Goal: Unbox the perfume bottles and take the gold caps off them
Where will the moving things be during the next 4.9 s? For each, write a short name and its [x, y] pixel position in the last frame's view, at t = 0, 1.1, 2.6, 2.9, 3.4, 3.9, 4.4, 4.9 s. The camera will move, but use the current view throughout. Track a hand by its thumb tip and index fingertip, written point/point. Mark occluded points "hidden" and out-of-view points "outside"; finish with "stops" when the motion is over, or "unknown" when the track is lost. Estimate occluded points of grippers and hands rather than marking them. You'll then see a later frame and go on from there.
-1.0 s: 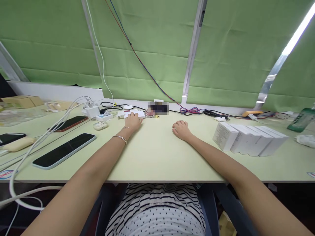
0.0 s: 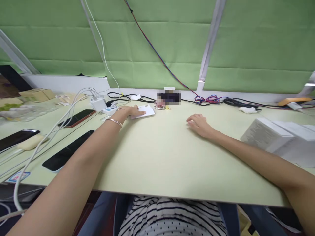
white perfume carton with red picture: [145, 110] [180, 117] [176, 118] [178, 118] [178, 118] [179, 119] [174, 122] [168, 119]
plain white cardboard insert: [142, 113] [186, 125] [185, 124] [185, 125] [187, 124] [187, 129] [188, 128] [183, 131]
left hand: [144, 113]/[137, 109] [188, 144]/[188, 124] [157, 119]/[160, 118] [161, 121]/[163, 119] [162, 121]/[164, 119] [170, 124]/[171, 117] [170, 129]/[167, 120] [167, 124]/[164, 117]
right hand: [188, 123]/[186, 124] [200, 123]/[198, 120] [200, 124]/[196, 122] [200, 122]/[197, 120] [199, 122]/[194, 120] [204, 117]/[199, 120] [198, 122]/[192, 121] [193, 145]/[187, 128]

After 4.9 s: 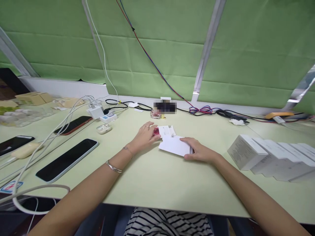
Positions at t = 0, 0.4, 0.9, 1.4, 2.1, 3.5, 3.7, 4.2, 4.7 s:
white perfume carton with red picture: [163, 131] [147, 130] [147, 130] [147, 130] [147, 130] [147, 130] [147, 130] [147, 130] [150, 129]
plain white cardboard insert: [175, 146] [174, 144] [174, 142] [175, 145] [176, 147] [174, 144] [174, 144] [175, 146] [182, 130]
left hand: [161, 136]/[159, 128] [172, 156]/[173, 137] [168, 144]/[169, 133] [170, 146]/[171, 136] [173, 156]/[174, 142] [171, 154]/[172, 136] [171, 153]/[172, 136] [174, 157]/[174, 139] [155, 134]/[145, 124]
right hand: [185, 157]/[180, 139] [186, 141]/[181, 136] [181, 155]/[177, 142] [186, 146]/[181, 139] [186, 142]/[182, 136] [184, 157]/[182, 133] [184, 156]/[182, 134] [182, 158]/[178, 138] [187, 142]/[187, 128]

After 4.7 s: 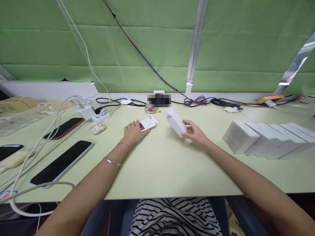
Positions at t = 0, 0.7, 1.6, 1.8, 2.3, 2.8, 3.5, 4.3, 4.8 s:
white perfume carton with red picture: [145, 125] [162, 136] [170, 143] [169, 145] [170, 141] [167, 137] stops
plain white cardboard insert: [176, 123] [187, 119] [173, 120] stops
left hand: [150, 129]/[140, 120] [162, 147]/[163, 129] [166, 137]/[169, 139] [165, 138]/[167, 141] [168, 149]/[169, 133] [165, 144]/[164, 129] stops
right hand: [182, 134]/[182, 120] [189, 128]/[194, 119] [181, 135]/[177, 135] [179, 144]/[174, 133] [181, 135]/[178, 130] [180, 141]/[178, 128] [182, 146]/[179, 127] [181, 143]/[177, 134] [181, 144]/[178, 136]

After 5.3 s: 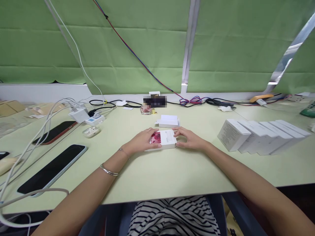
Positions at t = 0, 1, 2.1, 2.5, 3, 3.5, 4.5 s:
white perfume carton with red picture: [162, 139] [159, 145] [164, 145] [158, 136] [135, 131] stops
plain white cardboard insert: [168, 121] [168, 121] [168, 121] [173, 123] [169, 133] [170, 137] [171, 140]
left hand: [161, 146]/[160, 131] [161, 142]/[159, 136] [162, 142]/[162, 139] [156, 143]/[156, 136] [163, 142]/[162, 132] [165, 143]/[161, 140] [168, 150]/[163, 129]
right hand: [177, 145]/[175, 139] [174, 147]/[171, 134] [181, 134]/[175, 125] [181, 131]/[179, 128] [178, 137]/[179, 137] [181, 134]/[179, 132] [179, 130]/[174, 132]

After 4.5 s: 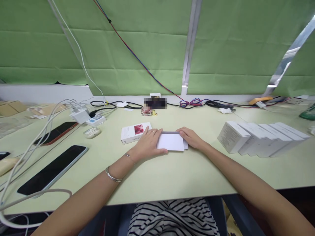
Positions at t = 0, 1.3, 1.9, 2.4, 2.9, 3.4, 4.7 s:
left hand: [168, 152]/[164, 131] [166, 146]/[162, 146] [162, 144]/[164, 143] [163, 143]/[163, 141] [164, 145]/[163, 145] [163, 144]/[161, 146] [162, 144]/[159, 145]
right hand: [180, 131]/[175, 134] [179, 139]/[176, 131] [178, 154]/[174, 132] [179, 150]/[172, 134] [179, 148]/[174, 134] [184, 143]/[181, 126] [184, 146]/[181, 132]

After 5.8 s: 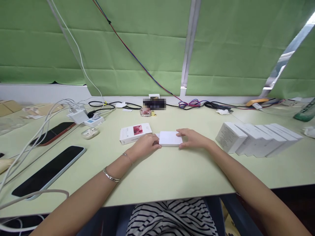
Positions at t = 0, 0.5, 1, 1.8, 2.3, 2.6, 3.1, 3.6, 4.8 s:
white perfume carton with red picture: [135, 132] [135, 132] [136, 132] [145, 129] [148, 130] [152, 129] [162, 130] [165, 133] [163, 143]
plain white cardboard insert: [170, 138] [170, 139] [170, 139] [170, 139] [170, 139] [173, 138] [174, 139] [176, 144] [176, 144]
left hand: [161, 146]/[158, 147] [160, 146]/[158, 147] [151, 135]/[146, 122] [131, 119]/[137, 118] [141, 122]/[144, 124] [147, 127]/[148, 116] [155, 137]/[153, 120] [160, 148]/[159, 124] [164, 160]/[164, 124]
right hand: [180, 148]/[176, 137] [181, 150]/[176, 135] [180, 149]/[175, 135] [179, 149]/[175, 134] [179, 149]/[174, 134] [183, 146]/[177, 134] [181, 147]/[176, 134] [177, 135]/[172, 126] [160, 158]/[164, 132]

